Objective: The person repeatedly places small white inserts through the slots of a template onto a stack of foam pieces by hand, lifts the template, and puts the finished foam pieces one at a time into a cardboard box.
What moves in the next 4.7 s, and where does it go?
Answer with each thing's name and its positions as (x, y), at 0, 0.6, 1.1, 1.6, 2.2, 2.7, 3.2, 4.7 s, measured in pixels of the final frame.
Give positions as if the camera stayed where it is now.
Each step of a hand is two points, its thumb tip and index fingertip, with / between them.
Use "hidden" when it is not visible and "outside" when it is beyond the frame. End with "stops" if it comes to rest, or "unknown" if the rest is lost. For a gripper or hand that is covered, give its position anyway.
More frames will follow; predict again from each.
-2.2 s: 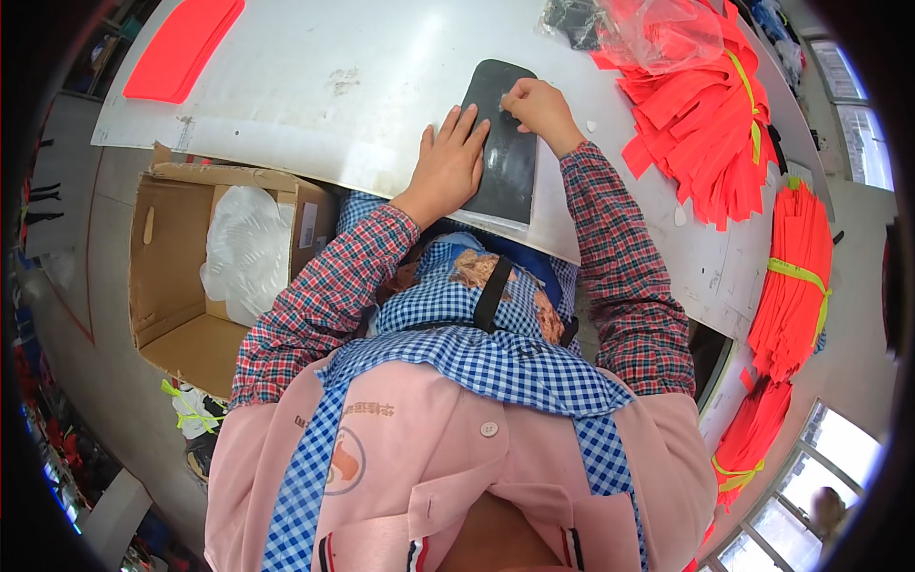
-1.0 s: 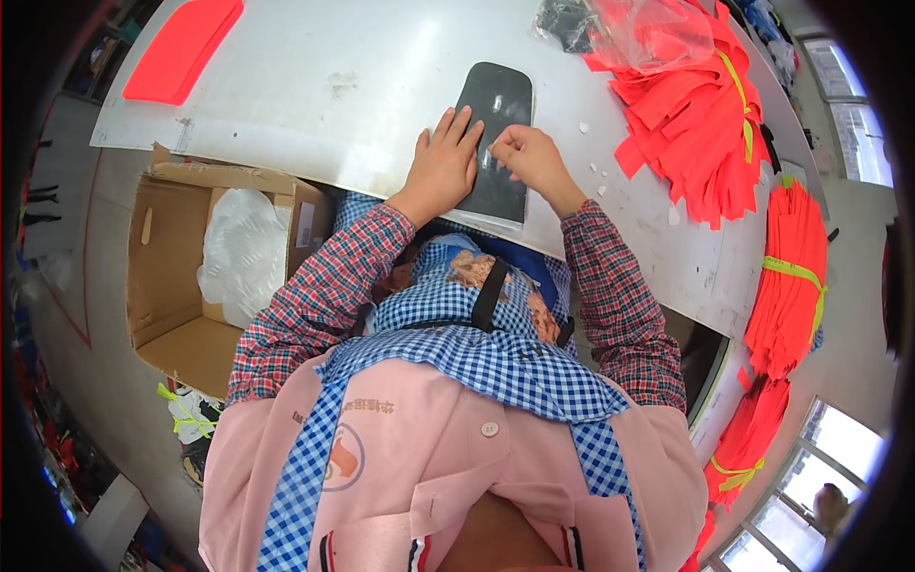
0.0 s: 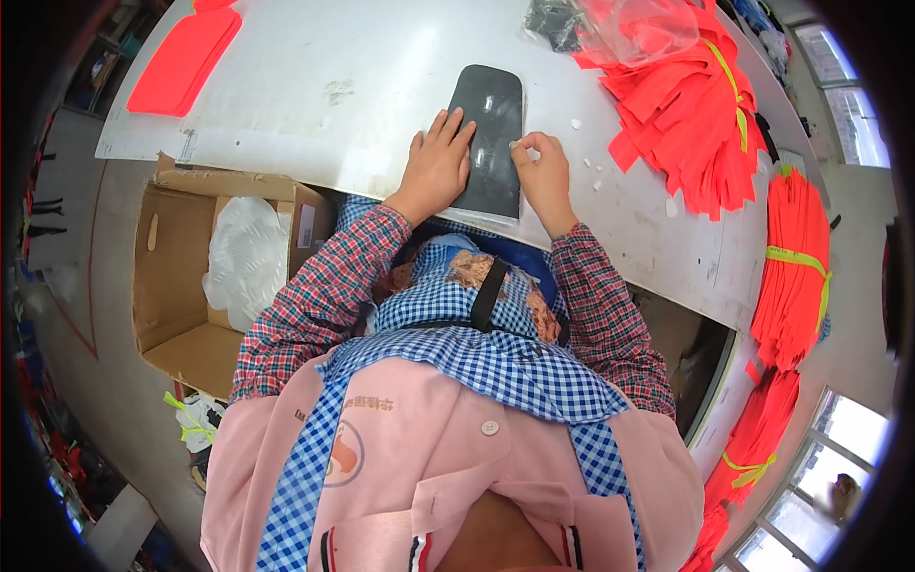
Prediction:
dark slotted template: (489, 140) (489, 140) (556, 138) (498, 159) (518, 155) (515, 158) (502, 160) (505, 161)
small white chalk-like piece: (513, 144) (489, 158) (574, 156) (523, 174) (525, 178) stops
translucent white foam piece: hidden hidden (488, 140) (489, 135) (488, 114) (250, 67) (191, 282) (251, 257)
left hand: (464, 151)/(470, 125) (463, 151)/(470, 125) (474, 180)/(476, 159) (463, 162)/(466, 155) (459, 166)/(465, 153) (180, 126)/(186, 118) (234, 282)/(227, 270) (271, 281)/(274, 282)
right hand: (515, 145)/(523, 146) (495, 163)/(499, 164) (580, 158)/(576, 158) (529, 177)/(524, 177) (530, 180)/(528, 181) (520, 180)/(517, 184) stops

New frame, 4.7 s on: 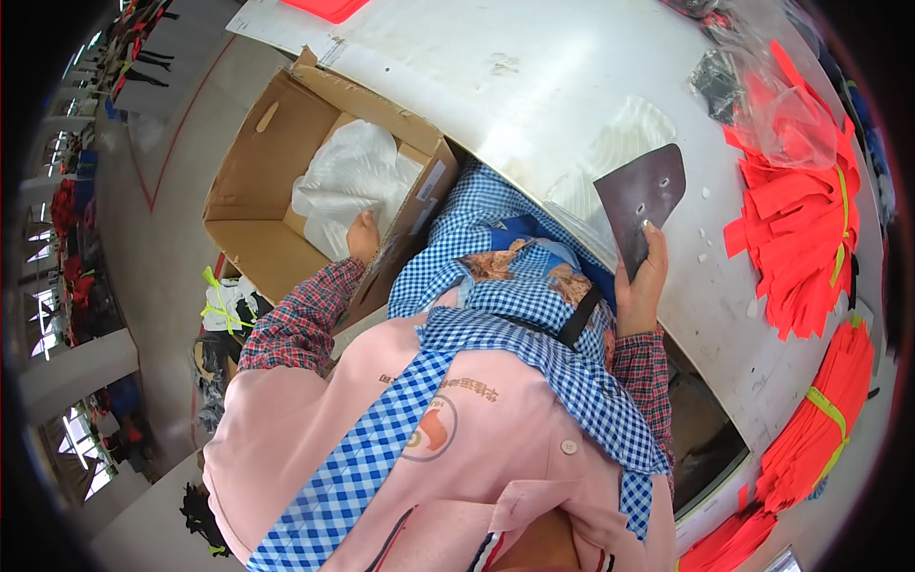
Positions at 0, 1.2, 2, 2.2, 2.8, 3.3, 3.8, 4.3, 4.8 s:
dark slotted template: (642, 200) (646, 198) (696, 198) (698, 205) (670, 202) (644, 176) stops
small white chalk-like piece: (645, 225) (647, 224) (701, 219) (702, 225) (678, 218) (643, 194) (650, 204) stops
left hand: (366, 209)/(366, 212) (350, 89)/(347, 138) (618, 235)/(632, 195) (579, 227)/(609, 195) (569, 214)/(596, 199) (586, 182)/(585, 175) (578, 187)/(565, 180) (586, 199)/(589, 156) (605, 196)/(609, 157)
right hand: (650, 227)/(643, 221) (652, 226)/(648, 226) (705, 220)/(701, 222) (703, 228)/(701, 229) (679, 221)/(679, 222) (644, 197)/(645, 202) (651, 207)/(652, 211) stops

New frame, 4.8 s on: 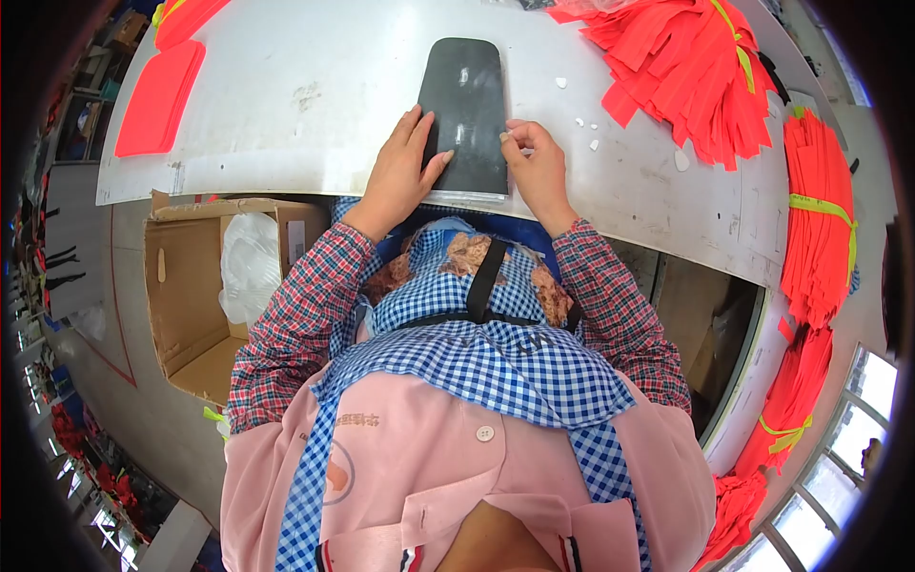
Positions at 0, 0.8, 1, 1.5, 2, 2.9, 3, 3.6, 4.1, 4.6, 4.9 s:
dark slotted template: (463, 116) (460, 115) (460, 115) (460, 115) (460, 115) (460, 115) (460, 115) (460, 115) (460, 115) (544, 101) (542, 121)
small white chalk-like piece: (503, 136) (500, 137) (489, 140) (456, 135) (457, 135) (462, 73) (461, 73) (484, 91) (476, 110) (564, 104) (544, 117)
left hand: (446, 154)/(429, 116) (442, 115)/(430, 81) (443, 115)/(443, 84) (442, 119)/(446, 90) (442, 121)/(447, 92) (441, 120)/(447, 91) (441, 119)/(447, 90) (442, 119)/(448, 91) (443, 118)/(448, 90) (463, 162)/(450, 137) (453, 139)/(451, 130)
right hand: (505, 139)/(509, 139) (504, 138)/(506, 142) (491, 144)/(494, 148) (459, 131)/(470, 132) (459, 135)/(472, 136) (459, 69)/(474, 78) (459, 67)/(475, 73) (482, 91)/(493, 93) (477, 113)/(484, 113) (567, 105)/(563, 108) (550, 134)/(547, 134)

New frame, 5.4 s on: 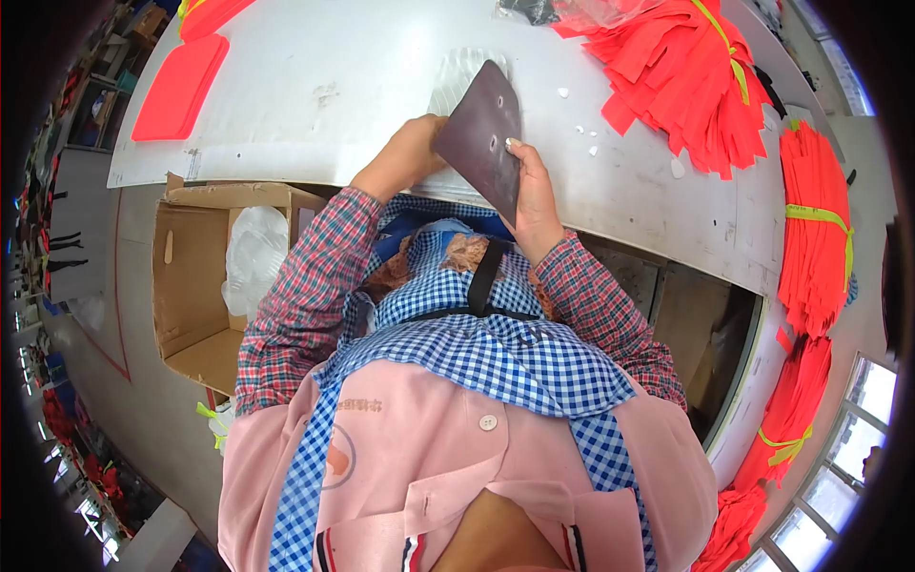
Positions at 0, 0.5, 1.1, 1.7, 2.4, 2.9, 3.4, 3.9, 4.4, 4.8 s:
dark slotted template: (485, 139) (493, 140) (486, 140) (488, 138) (471, 115) stops
small white chalk-like piece: (509, 143) (511, 149) (513, 151) (513, 153) (486, 115) (505, 124) (508, 126) (503, 126) (467, 133) (461, 137)
translucent white foam piece: (459, 100) (439, 95) (181, 269) (264, 259) (254, 268) stops
left hand: (456, 151)/(455, 134) (380, 93)/(391, 80) (230, 285)/(224, 277) (290, 288)/(284, 285) (457, 187)/(453, 142) (442, 188)/(443, 158) (445, 167)/(432, 132) (453, 133)/(449, 104) stops
right hand: (514, 142)/(497, 139) (516, 149)/(500, 145) (512, 149)/(496, 149) (515, 148)/(498, 147) (486, 116)/(493, 118) (506, 124)/(511, 127) (509, 127)/(514, 130) (503, 131)/(507, 134) (469, 133)/(477, 136) (465, 133)/(476, 136)

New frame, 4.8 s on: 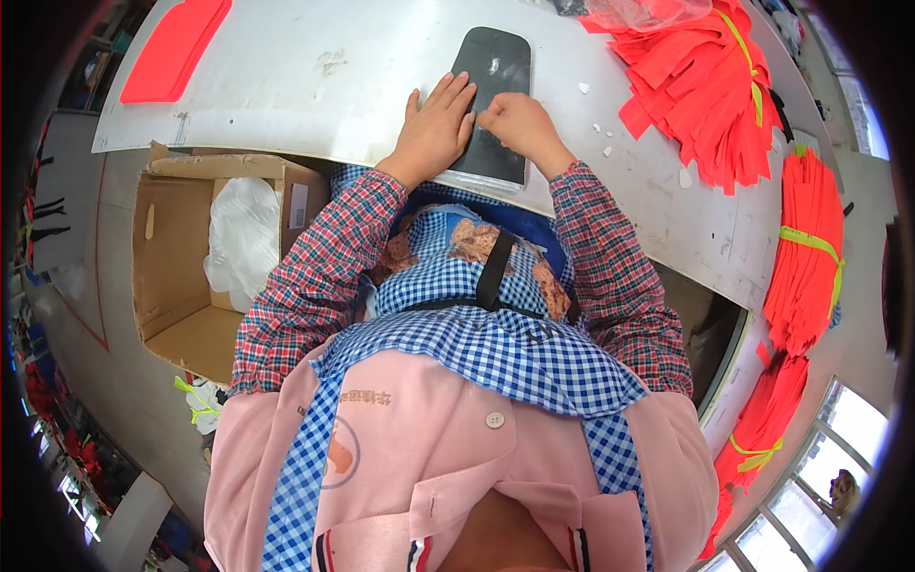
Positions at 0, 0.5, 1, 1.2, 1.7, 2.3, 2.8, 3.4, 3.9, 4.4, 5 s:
small white chalk-like piece: (479, 120) (492, 91) (493, 67) (494, 66) (493, 67) hidden hidden hidden hidden hidden (526, 110)
left hand: (468, 117)/(471, 88) (468, 117)/(471, 88) (470, 117)/(472, 88) (471, 117)/(473, 87) (421, 137)/(426, 104) (334, 330)/(325, 313) (353, 276)/(346, 256) (357, 241)/(352, 222) (373, 228)/(369, 210) (357, 251)/(354, 233) (432, 183)/(435, 140)
right hand: (484, 117)/(494, 121) (492, 88)/(499, 98) (494, 60)/(505, 68) (493, 60)/(502, 71) (494, 62)/(501, 69) (489, 60)/(496, 67) (492, 61)/(499, 67) (492, 63)/(499, 69) (493, 64)/(501, 70) (497, 64)/(504, 69) (530, 111)/(533, 113)

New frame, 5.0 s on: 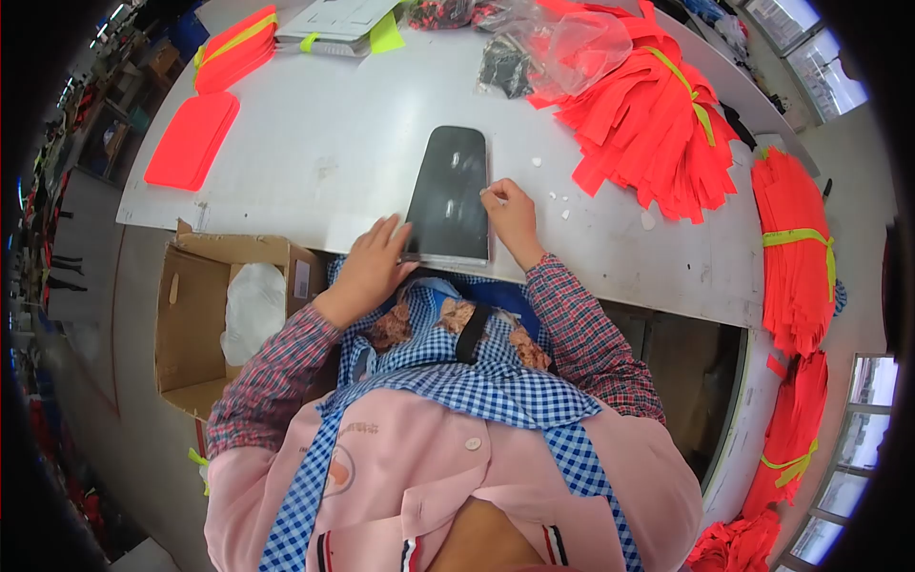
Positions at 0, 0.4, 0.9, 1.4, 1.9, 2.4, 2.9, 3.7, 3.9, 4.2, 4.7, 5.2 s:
dark slotted template: (450, 194) (451, 190) (466, 183) (499, 180) (516, 168) (458, 202) (469, 207) stops
small white chalk-like piece: (483, 192) (475, 190) (483, 178) (522, 176) (530, 182) (478, 216) (489, 217) stops
translucent white foam piece: hidden hidden (440, 205) (440, 205) (440, 205) (433, 199) (423, 185) (261, 172) (173, 250) (235, 307) (250, 311) (258, 320)
left hand: (410, 263)/(408, 227) (423, 257)/(428, 222) (418, 290)/(418, 273) (394, 331)/(409, 319) (435, 231)/(433, 210) (431, 208)/(431, 205) (440, 242)/(435, 225) (208, 190)/(210, 175) (158, 292)/(151, 285) (242, 334)/(241, 328) (219, 305)/(216, 302) (295, 356)/(297, 354)
right hand: (486, 192)/(490, 193) (477, 191)/(484, 191) (482, 180)/(486, 184) (524, 173)/(525, 176) (533, 177)/(523, 177) (482, 212)/(468, 214) (492, 217)/(477, 213) stops

